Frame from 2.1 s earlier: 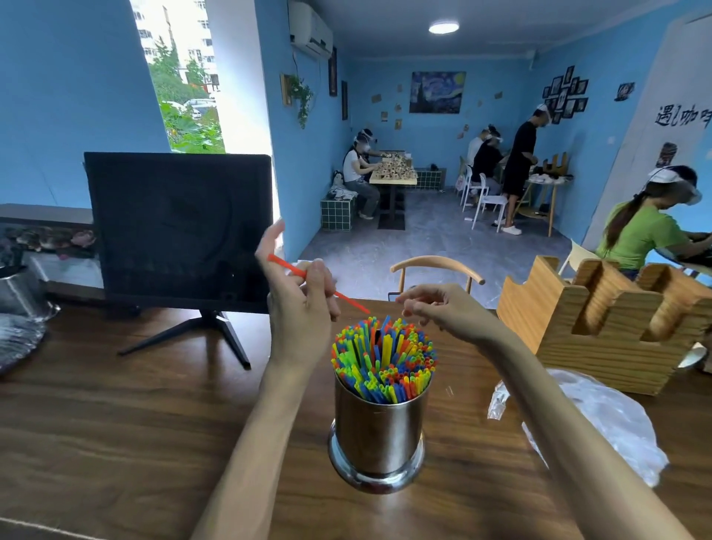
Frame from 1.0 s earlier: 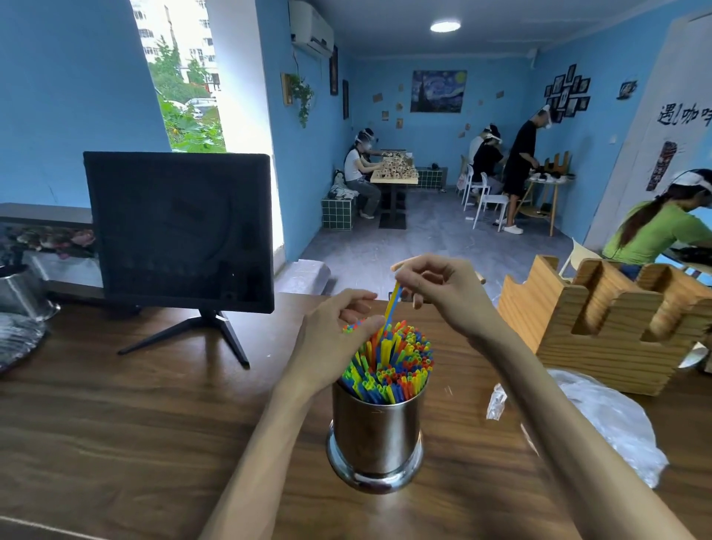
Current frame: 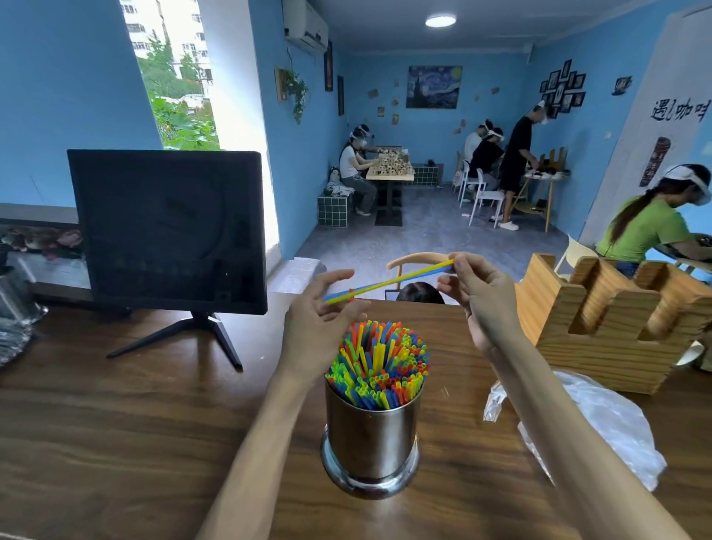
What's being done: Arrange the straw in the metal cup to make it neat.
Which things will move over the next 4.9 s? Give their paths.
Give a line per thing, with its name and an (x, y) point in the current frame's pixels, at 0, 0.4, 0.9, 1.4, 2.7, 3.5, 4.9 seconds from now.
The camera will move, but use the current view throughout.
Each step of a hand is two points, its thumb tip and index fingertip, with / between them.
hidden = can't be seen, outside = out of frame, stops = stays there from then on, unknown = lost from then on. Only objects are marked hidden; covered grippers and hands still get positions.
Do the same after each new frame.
pair of yellow and blue straws: (388, 282) (387, 276) (344, 268) (321, 272) (370, 307) (376, 343) hidden
left hand: (364, 303)/(354, 275) (360, 302)/(339, 259) (332, 270)/(330, 257) (301, 244)/(319, 249) (376, 287)/(381, 258) (372, 320)/(375, 326) (318, 276)/(320, 268)
right hand: (458, 260)/(448, 263) (448, 267)/(440, 268) (417, 276)/(408, 278) (374, 322)/(371, 324) (358, 331)/(376, 335) (384, 317)/(387, 329) (459, 240)/(446, 248)

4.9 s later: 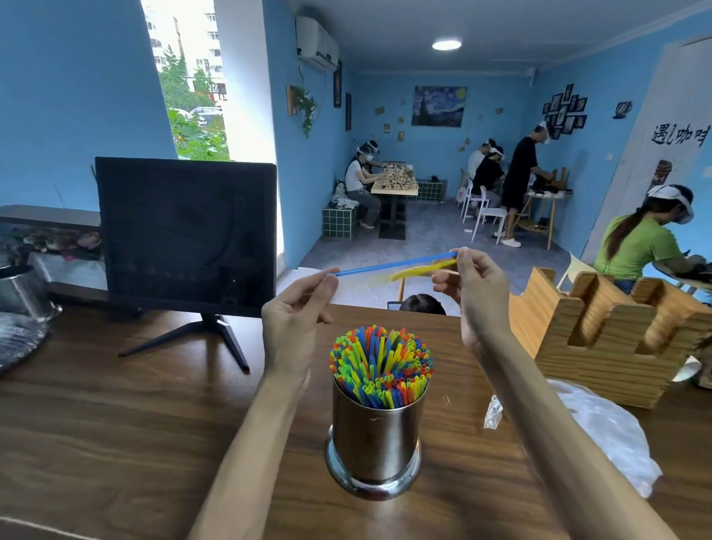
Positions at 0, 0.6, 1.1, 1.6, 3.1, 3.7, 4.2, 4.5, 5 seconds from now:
pair of yellow and blue straws: (408, 265) (358, 292) (368, 328) (390, 268) (349, 279) (344, 281) (338, 271) (346, 260) (406, 265)
left hand: (331, 279)/(333, 272) (283, 261)/(285, 268) (383, 251)/(393, 239) (358, 265)/(373, 293) (349, 264)/(356, 260) (347, 266)/(344, 265) (341, 259)/(338, 256) (337, 260)/(331, 253) (393, 288)/(397, 270)
right hand: (463, 251)/(450, 258) (408, 255)/(411, 256) (370, 275)/(380, 254) (398, 250)/(413, 225) (374, 355)/(367, 333) (367, 361)/(361, 341) (373, 338)/(363, 304) (403, 295)/(395, 289) (420, 241)/(410, 246)

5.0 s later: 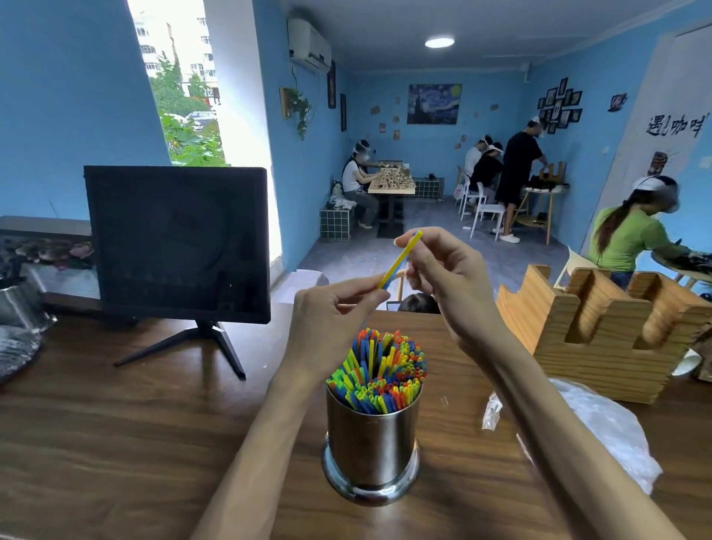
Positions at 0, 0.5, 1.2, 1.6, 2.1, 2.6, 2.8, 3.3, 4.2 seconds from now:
pair of yellow and blue straws: (395, 267) (363, 305) (373, 328) hidden hidden hidden hidden hidden hidden
red straw: hidden hidden (397, 300) (377, 272) (318, 269) (357, 314) (369, 315) hidden hidden
green straw: hidden hidden hidden hidden hidden hidden hidden (398, 300) (363, 318)
left hand: (383, 291)/(386, 273) (374, 311)/(357, 256) (381, 327)/(381, 287) (373, 299)/(369, 309) (323, 266)/(294, 237) (361, 310)/(345, 243) (376, 331)/(382, 284) (373, 300)/(387, 327) (369, 340)/(359, 280)
right hand: (408, 243)/(399, 248) (385, 333)/(391, 335) (406, 244)/(408, 258) (433, 234)/(428, 242) (395, 291)/(392, 289) (386, 331)/(393, 335) (388, 324)/(397, 336) (421, 246)/(412, 249) (390, 331)/(396, 338)

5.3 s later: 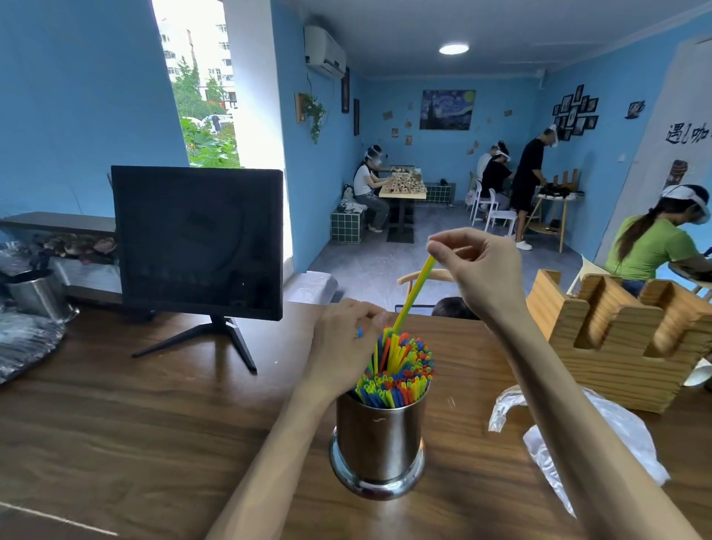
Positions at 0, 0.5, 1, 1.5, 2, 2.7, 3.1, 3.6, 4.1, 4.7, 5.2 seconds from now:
pair of yellow and green straws: (414, 293) (373, 275) (355, 284) (374, 293) (388, 329) hidden hidden hidden hidden hidden hidden
metal cup of colorful straws: (380, 414) (380, 414) (380, 414) (380, 414) (380, 414) (383, 413) (395, 406) (399, 400) (393, 401) stops
left hand: (379, 309)/(388, 315) (370, 279)/(381, 285) (357, 274)/(364, 277) (382, 300)/(378, 300) (397, 356)/(386, 345) (358, 331)/(372, 318) (351, 337)/(371, 324) (362, 344)/(382, 329) (353, 341)/(368, 326) (356, 371)/(364, 343) (356, 367)/(363, 351)
right hand: (430, 243)/(430, 241) (421, 255)/(424, 245) (391, 340)/(390, 323) (406, 303)/(402, 299) (389, 299)/(384, 281) (398, 325)/(386, 317) (457, 309)/(426, 324) (427, 340)/(408, 330) (427, 338)/(410, 334) stops

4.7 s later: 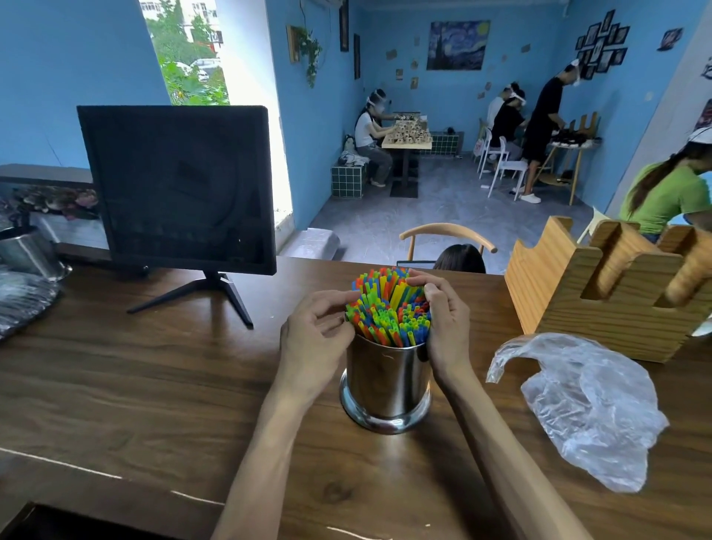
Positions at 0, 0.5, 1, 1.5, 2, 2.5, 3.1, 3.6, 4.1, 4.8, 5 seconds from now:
green straw: hidden hidden (313, 270) (443, 231) (428, 244) (421, 271) hidden hidden hidden hidden hidden
yellow straw: hidden hidden hidden hidden hidden hidden hidden (346, 276) (398, 255) (418, 277) (405, 289)
left hand: (349, 323)/(357, 294) (348, 319)/(355, 302) (272, 240)/(258, 224) (376, 297)/(367, 290) (345, 303)/(346, 296) (349, 305)/(347, 305) (351, 270)/(358, 259) (258, 232)/(258, 228) (315, 270)/(311, 262) (353, 287)/(350, 283) (353, 288)/(349, 287)
right hand: (429, 289)/(409, 284) (428, 291)/(410, 285) (432, 279)/(406, 285) (438, 233)/(425, 226) (413, 271)/(444, 196) (407, 281)/(424, 211) (398, 289)/(397, 277) (416, 254)/(393, 275) (451, 232)/(447, 256) (421, 249)/(415, 256) (406, 271)/(405, 270)

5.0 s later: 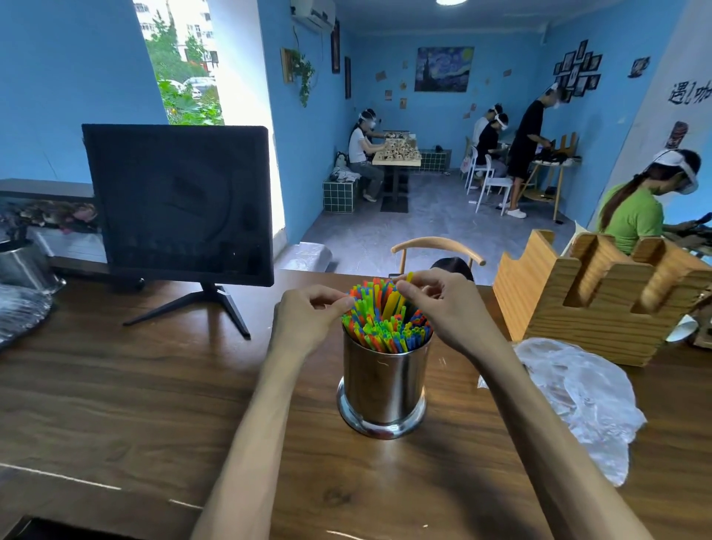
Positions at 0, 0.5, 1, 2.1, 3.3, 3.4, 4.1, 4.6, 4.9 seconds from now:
green straw: hidden hidden hidden (429, 253) (421, 280) hidden hidden hidden hidden
pair of yellow and blue straws: hidden hidden hidden hidden (354, 271) (352, 267) (359, 235) (413, 249) (426, 242)
left hand: (351, 296)/(347, 296) (364, 306)/(357, 310) (363, 302)/(364, 290) (353, 302)/(357, 295) (335, 219)/(337, 218) (325, 205)/(329, 203) (310, 213)/(301, 201) (344, 259)/(337, 261) (355, 267)/(354, 271)
right hand: (401, 280)/(400, 279) (399, 289)/(399, 290) (395, 292)/(395, 288) (408, 256)/(451, 197) (399, 270)/(410, 223) (391, 278)/(386, 260) (411, 254)/(406, 253) (429, 241)/(455, 238) (433, 233)/(435, 228)

